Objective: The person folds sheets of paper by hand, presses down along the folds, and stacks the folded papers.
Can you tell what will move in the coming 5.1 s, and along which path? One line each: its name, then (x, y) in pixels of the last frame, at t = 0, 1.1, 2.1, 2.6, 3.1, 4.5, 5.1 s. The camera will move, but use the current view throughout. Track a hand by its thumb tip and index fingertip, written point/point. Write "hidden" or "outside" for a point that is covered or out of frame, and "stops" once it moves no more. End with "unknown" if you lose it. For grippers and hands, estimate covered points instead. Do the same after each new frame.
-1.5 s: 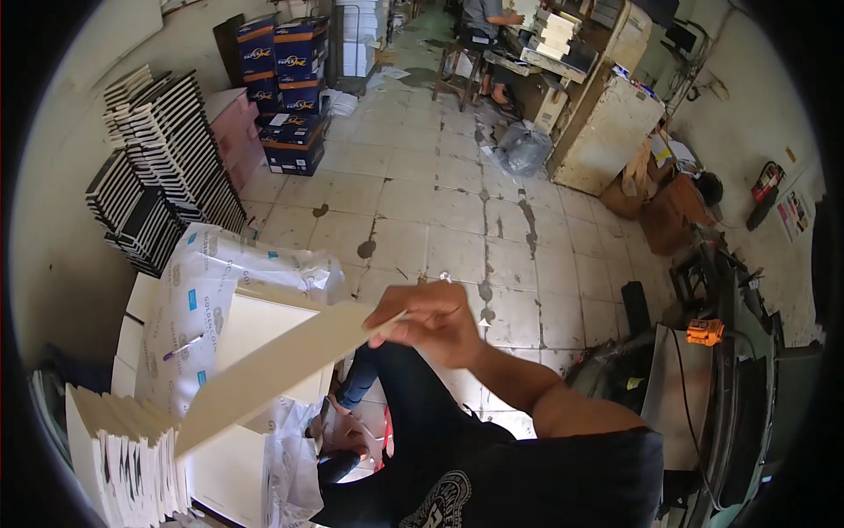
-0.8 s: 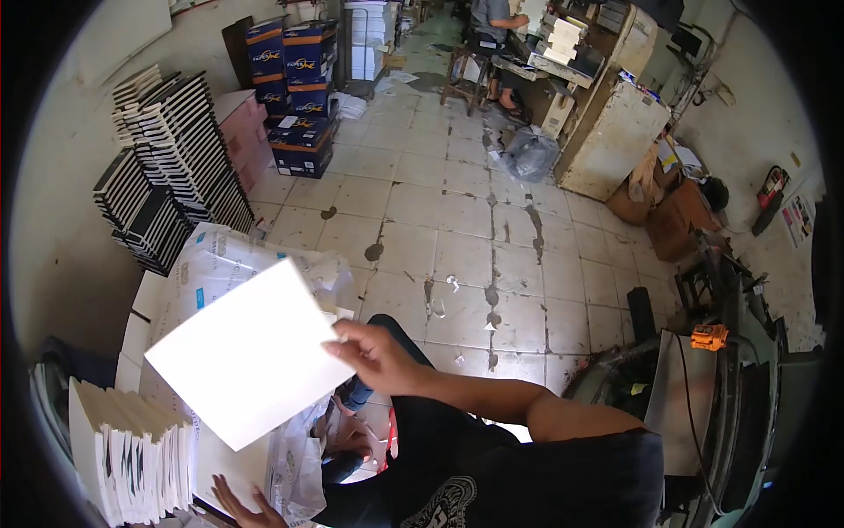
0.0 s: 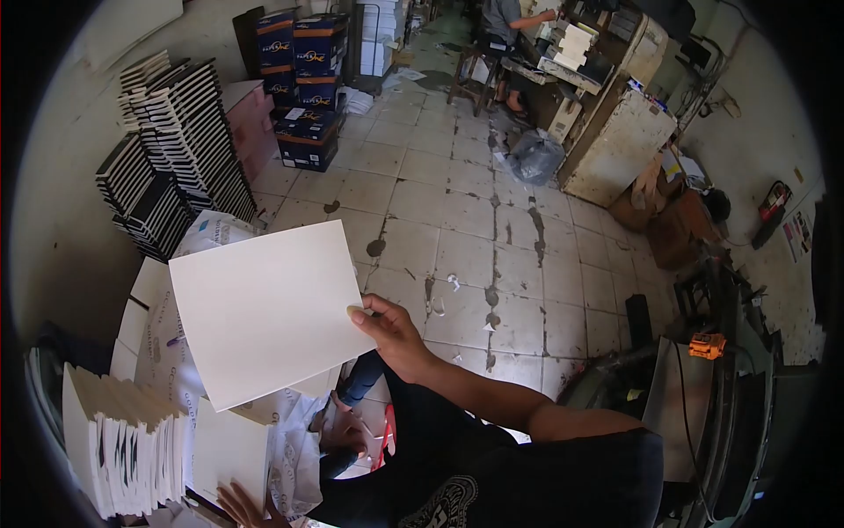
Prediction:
cream folded paper sheet: (270, 314) (207, 458) (220, 470) (220, 469) (220, 459) (221, 470) (221, 470)
left hand: (268, 499)/(230, 483) outside/(224, 527) (232, 510)/(252, 525) (232, 508)/(251, 525) (232, 505)/(253, 524) (264, 523)/(255, 522) (262, 522)/(256, 522)
right hand: (354, 313)/(342, 314) (226, 429)/(227, 425) (246, 431)/(255, 417) (245, 431)/(257, 416) (278, 446)/(251, 437) (266, 437)/(247, 433) (266, 438)/(248, 433)

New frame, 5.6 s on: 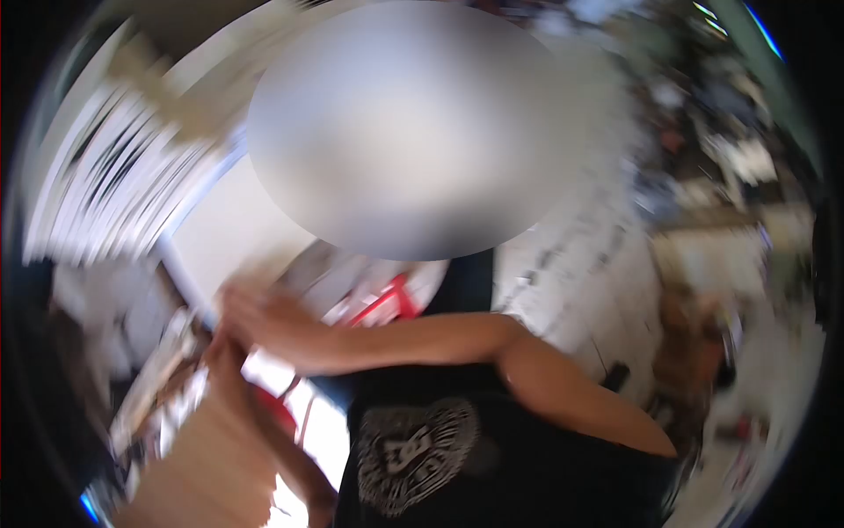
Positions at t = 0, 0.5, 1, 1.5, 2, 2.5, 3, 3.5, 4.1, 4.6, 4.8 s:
cream folded paper sheet: (231, 238) (260, 223) hidden hidden hidden hidden hidden hidden hidden hidden hidden
cream folded paper sheet: (416, 144) (416, 144) (416, 144) (421, 148) (476, 380) (390, 349) (420, 285) (389, 90) (231, 227) stops
unbound book block: hidden hidden (140, 252) (238, 229) (284, 271) stops
left hand: (223, 317)/(240, 326) (198, 331)/(214, 323) (188, 348)/(201, 327) (198, 311)/(203, 312) (508, 346)/(510, 314) (397, 311)/(394, 290) (315, 330)/(304, 333) (147, 327)/(139, 327) (203, 335)/(210, 327) (214, 331)/(203, 328) (216, 332)/(206, 328)
right hand: (249, 340)/(234, 314) (278, 333)/(246, 266) (191, 225)/(181, 190) (502, 157)/(507, 158) (546, 346)/(546, 327) (432, 321)/(424, 300) (491, 286)/(482, 276) (583, 145)/(585, 102) (270, 211)/(271, 202) stops

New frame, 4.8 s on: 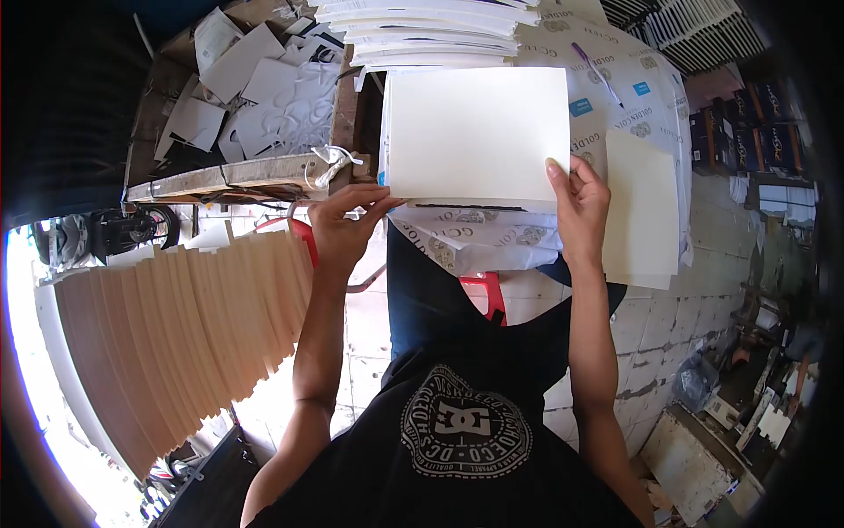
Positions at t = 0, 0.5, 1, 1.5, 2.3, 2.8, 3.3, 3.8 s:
unbound book block: (468, 203) (468, 203) (468, 203) (468, 203) (468, 203) (468, 203) outside outside
left hand: (394, 202)/(386, 190) (401, 203)/(389, 188) (397, 201)/(391, 190) (397, 186)/(401, 203) (395, 180)/(399, 208) (396, 183)/(398, 207) (116, 177)/(162, 124) unknown
right hand: (551, 164)/(549, 157) (550, 164)/(549, 158) (549, 163)/(549, 156) (548, 161)/(549, 155) (546, 171)/(562, 179) (487, 241)/(535, 184) unknown

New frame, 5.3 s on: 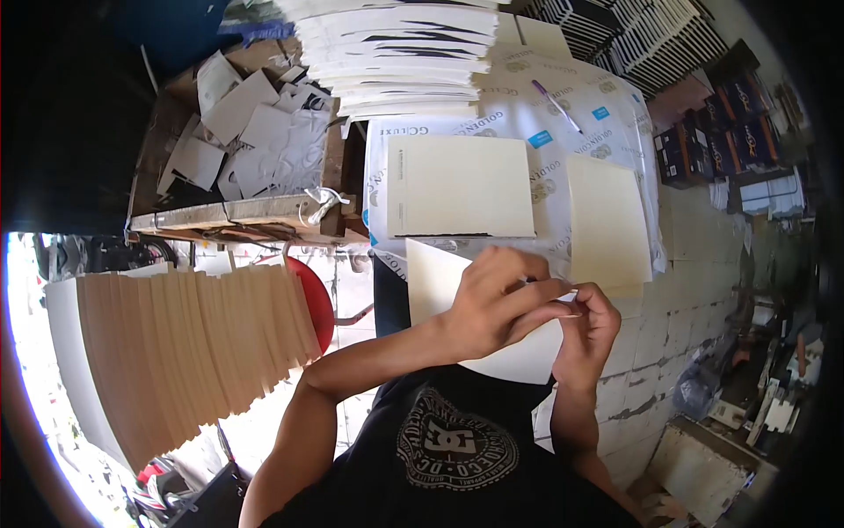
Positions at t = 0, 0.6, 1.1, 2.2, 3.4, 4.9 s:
cream folded paper sheet: (475, 314) (668, 185) (456, 147) (445, 178) (447, 183) (452, 185)
left hand: (557, 317)/(559, 288) (251, 164)/(236, 167) (415, 195)/(408, 203) (408, 202)/(394, 227) (396, 210)/(389, 220) (392, 238)/(384, 227)
right hand: (559, 306)/(559, 308) (736, 315)/(710, 314) (547, 204)/(549, 207) (527, 216)/(540, 223) (527, 230)/(532, 203) (521, 237)/(526, 213)

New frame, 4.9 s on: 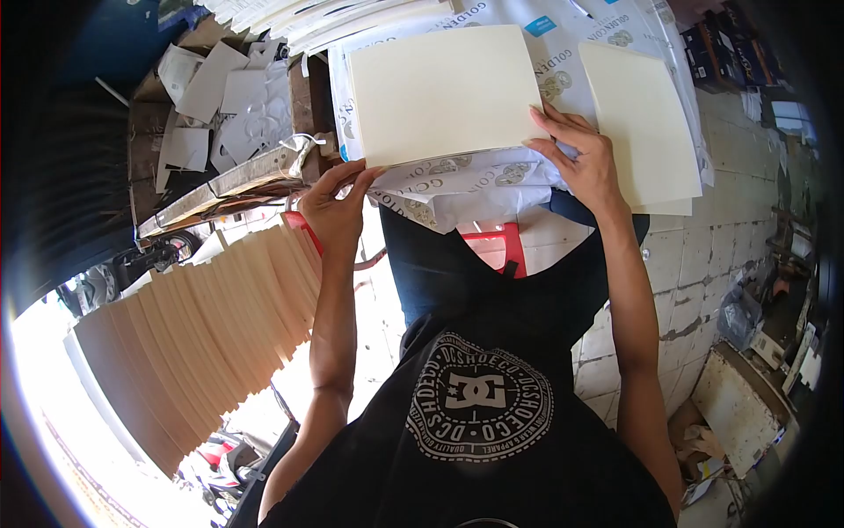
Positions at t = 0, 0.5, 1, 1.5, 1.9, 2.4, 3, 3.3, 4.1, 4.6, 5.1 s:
cream folded paper sheet: (642, 125) (642, 125) (642, 125) (642, 125) (636, 129) (581, 312) (553, 254) (657, 179) (432, 99) stops
unbound book block: hidden hidden hidden (403, 51) (439, 97) (432, 99) stops
left hand: (374, 171)/(362, 161) (369, 172)/(371, 165) (347, 194)/(329, 173) (326, 171)/(336, 144) (358, 131)/(333, 122) (621, 302)/(639, 256) (490, 223)/(484, 224) (223, 137)/(199, 144) (361, 187)/(347, 173) (352, 183)/(346, 175) (354, 181)/(348, 174)
right hand: (533, 145)/(534, 113) (391, 201)/(387, 148) (413, 184)/(420, 125) (665, 46)/outside (693, 176)/(698, 177) (658, 300)/(655, 282) (607, 258)/(609, 252) (761, 325)/(766, 280) (521, 108)/(519, 104) (515, 108)/(513, 103) (512, 107)/(511, 102)

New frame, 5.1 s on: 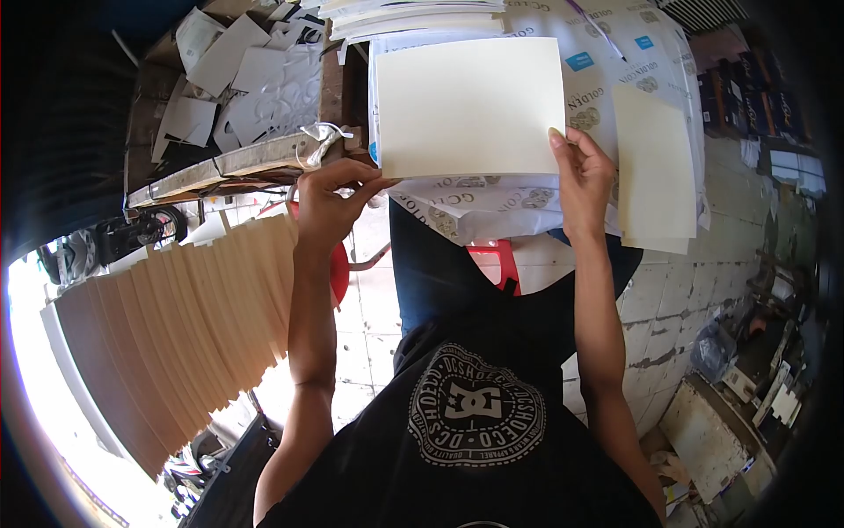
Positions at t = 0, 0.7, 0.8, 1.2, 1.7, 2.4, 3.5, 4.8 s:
cream folded paper sheet: (654, 164) (654, 164) (654, 164) (654, 164) (654, 164) (654, 164) (654, 164) (479, 268)
unbound book block: (471, 113) (471, 113) (471, 113) (471, 113) (471, 113) (471, 113) outside hidden
left hand: (386, 182)/(381, 173) (378, 160)/(384, 178) (388, 164)/(393, 185) (388, 164)/(392, 179) (389, 164)/(392, 181) (391, 174)/(389, 210) unknown
right hand: (553, 136)/(551, 131) (554, 136)/(552, 134) (553, 135)/(552, 137) (554, 137)/(564, 146) (552, 143)/(565, 140) (491, 203)/(529, 125) (740, 86)/(756, 76) (594, 286)/(596, 281)

